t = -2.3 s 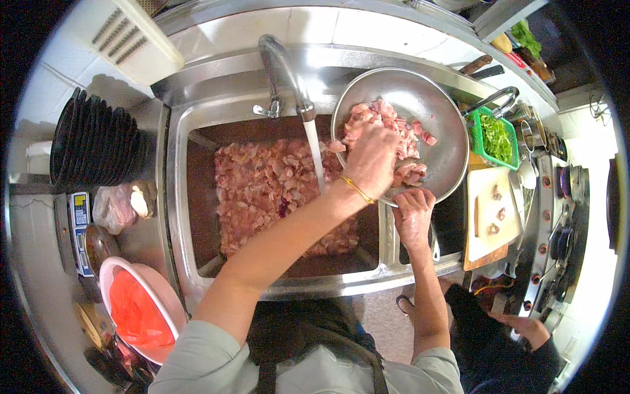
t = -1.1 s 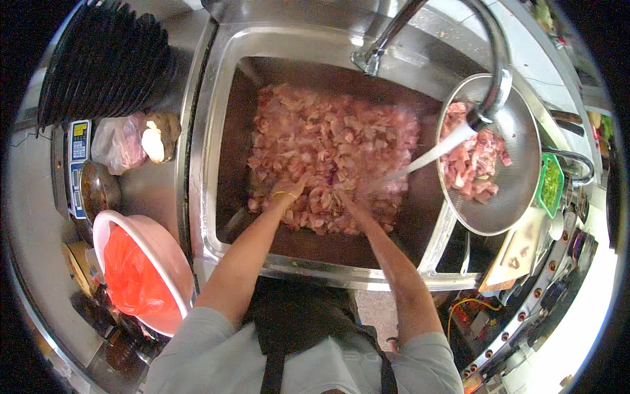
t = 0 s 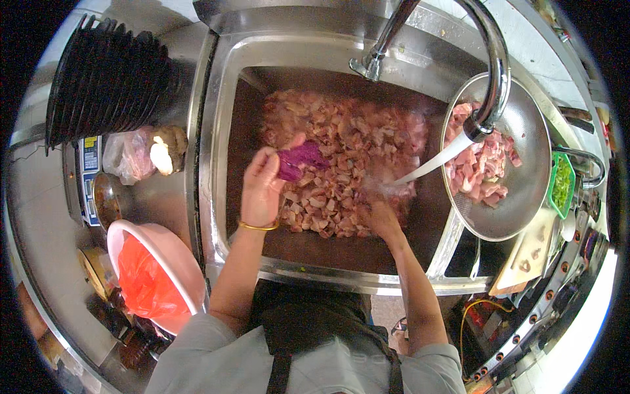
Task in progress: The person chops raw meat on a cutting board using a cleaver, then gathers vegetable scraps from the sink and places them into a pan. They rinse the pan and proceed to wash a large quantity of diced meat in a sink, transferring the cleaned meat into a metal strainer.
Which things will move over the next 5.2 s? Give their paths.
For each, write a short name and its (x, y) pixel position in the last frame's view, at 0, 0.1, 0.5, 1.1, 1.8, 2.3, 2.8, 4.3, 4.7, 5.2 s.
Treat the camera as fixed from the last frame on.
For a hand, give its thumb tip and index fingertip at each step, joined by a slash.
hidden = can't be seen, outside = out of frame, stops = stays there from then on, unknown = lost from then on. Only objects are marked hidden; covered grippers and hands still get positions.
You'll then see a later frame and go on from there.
purple mesh cloth: (300, 160) (282, 135) (281, 48) stops
handful of diced meat: hidden hidden hidden hidden hidden (374, 170) (419, 195) hidden hidden hidden
left hand: (272, 151)/(283, 149) (243, 131)/(255, 125) (297, 108)/(274, 90) (307, 175)/(284, 160) (379, 156)/(362, 139) (373, 162)/(369, 162) (417, 203)/(418, 192) (377, 184)/(376, 162) (372, 207)/(362, 185) (354, 184)/(353, 198)
right hand: (357, 207)/(362, 191) (358, 209)/(363, 193) (387, 168)/(406, 158) (362, 199)/(376, 179) (398, 178)/(408, 164) (370, 178)/(381, 167) (424, 213)/(426, 196) (382, 153)/(397, 134) (384, 190)/(383, 180) (369, 197)/(369, 186)

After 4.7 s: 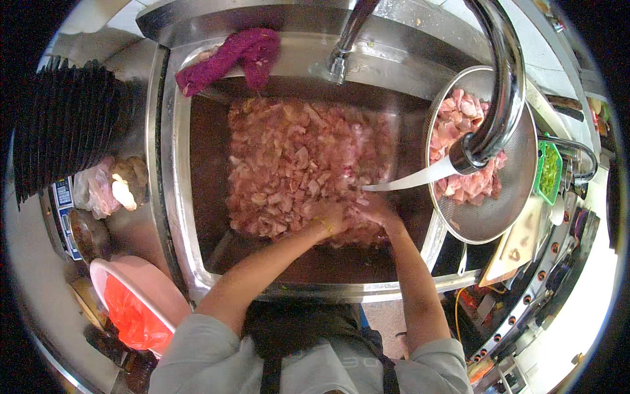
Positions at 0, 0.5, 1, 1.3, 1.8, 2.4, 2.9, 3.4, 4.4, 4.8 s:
handful of diced meat: hidden (337, 210) (333, 228) (469, 223) hidden hidden hidden hidden hidden hidden
handful of diced meat: hidden hidden hidden hidden hidden hidden hidden (339, 224) (438, 232) (465, 178)
left hand: (350, 211)/(337, 188) (329, 188)/(330, 201) (327, 208)/(338, 212) (475, 185)/(475, 181) (294, 184)/(272, 173) (339, 186)/(324, 164) (345, 199)/(333, 170) (331, 202)/(327, 209) (449, 211)/(451, 188) (459, 202)/(449, 167)
right hand: (362, 190)/(360, 179) (346, 201)/(345, 188) (339, 218)/(340, 206) (484, 208)/(483, 175) (462, 203)/(494, 184) (357, 195)/(367, 179) (350, 160)/(358, 135) (344, 208)/(348, 204) (441, 218)/(448, 194) (478, 174)/(494, 160)

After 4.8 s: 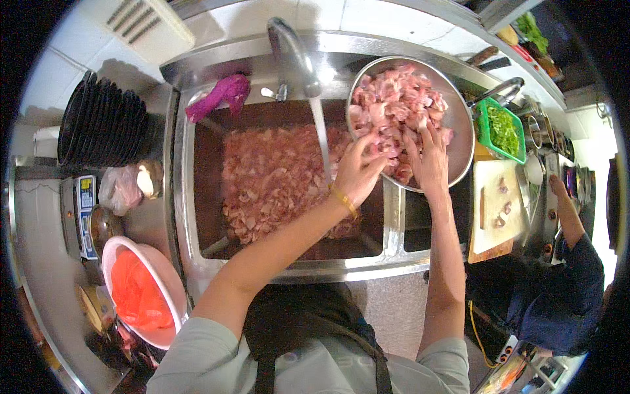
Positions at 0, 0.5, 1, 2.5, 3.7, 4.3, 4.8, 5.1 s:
chrome faucet handle: (269, 93) (267, 94) (282, 92) stops
handful of diced meat: hidden hidden hidden (315, 218) (378, 140) hidden hidden hidden
left hand: (386, 157)/(376, 138) (269, 109)/(257, 101) (271, 124)/(262, 115) (299, 201)/(305, 211) (360, 127)/(328, 107) (372, 141)/(361, 132) (254, 157)/(238, 144) (273, 160)/(263, 147)
right hand: (407, 139)/(422, 126) (417, 151)/(431, 134) (324, 236)/(318, 217) (311, 200)/(309, 202) (390, 133)/(420, 115) (401, 132)/(433, 112) (288, 185)/(283, 163) (278, 156)/(275, 136)

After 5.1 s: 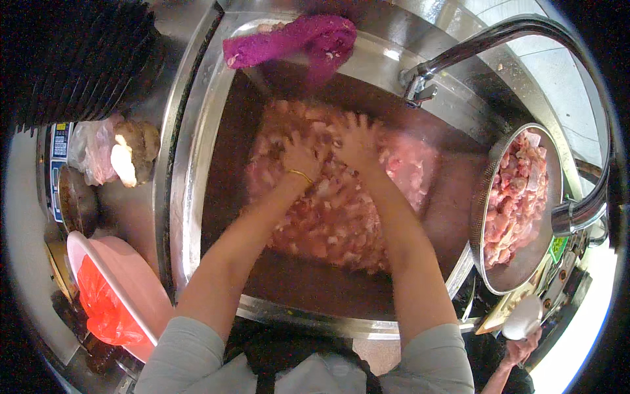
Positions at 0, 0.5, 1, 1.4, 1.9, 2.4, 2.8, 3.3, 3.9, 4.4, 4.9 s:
handful of diced meat: hidden hidden (355, 250) (357, 229) (394, 251) (503, 227) hidden hidden hidden hidden hidden
handful of diced meat: hidden hidden hidden hidden hidden hidden hidden hidden hidden (358, 252) (368, 239)
left hand: (320, 147)/(312, 126) (362, 220)/(346, 207) (350, 222)/(356, 236) (351, 209)/(357, 217) (400, 238)/(400, 231) (497, 229)/(479, 174) (314, 202)/(303, 171) (295, 162)/(284, 132) (342, 233)/(327, 226) (355, 223)/(361, 237) (351, 221)/(354, 221)
right hand: (331, 146)/(335, 119) (380, 205)/(396, 180) (363, 233)/(361, 229) (368, 228)/(372, 227) (398, 258)/(407, 238) (512, 229)/(537, 213) (506, 263)/(531, 255) (348, 151)/(353, 125) (372, 234)/(391, 219) (371, 232)/(357, 235) (377, 246)/(380, 236)

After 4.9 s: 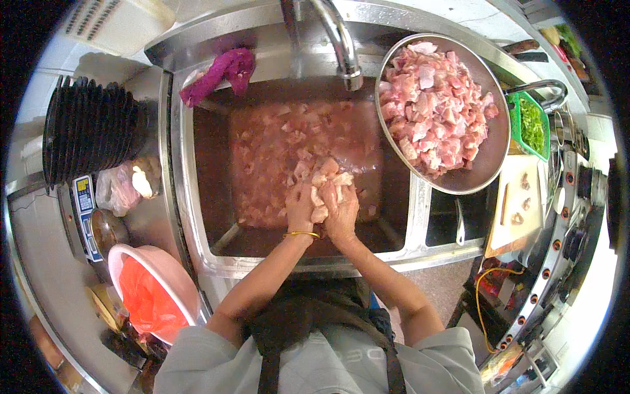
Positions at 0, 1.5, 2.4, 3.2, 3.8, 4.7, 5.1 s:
handful of diced meat: hidden hidden hidden hidden (333, 192) (310, 189) (430, 147)
left hand: (307, 179)/(313, 179) (385, 113)/(374, 111) (294, 159)/(272, 149) (323, 183)/(308, 159) (329, 192)/(317, 177) (296, 186)/(306, 185) (424, 141)/(423, 118)
right hand: (320, 185)/(329, 181) (429, 94)/(444, 73) (412, 183)/(428, 155) (315, 160)/(311, 139) (337, 186)/(342, 170) (305, 187)/(310, 182) (429, 145)/(433, 133)

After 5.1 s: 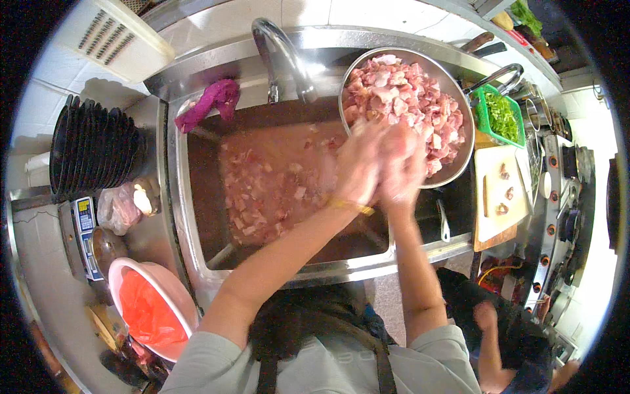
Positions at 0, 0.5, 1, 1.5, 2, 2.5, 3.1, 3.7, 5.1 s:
handful of diced meat: (392, 146) (428, 109) hidden hidden hidden hidden hidden hidden hidden
left hand: (385, 141)/(383, 122) (315, 168)/(294, 146) (269, 199)/(256, 188) (277, 208)/(268, 198) (285, 199)/(276, 192) (271, 204)/(258, 193) (254, 196)/(236, 194) (298, 218)/(288, 221) (323, 195)/(324, 188)
right hand: (389, 144)/(393, 134) (423, 105)/(439, 85) (375, 148)/(380, 120) (359, 140)/(357, 125) (366, 167)/(359, 154) (373, 173)/(369, 147) (282, 161)/(277, 143) (331, 195)/(338, 177) (327, 187)/(329, 186)

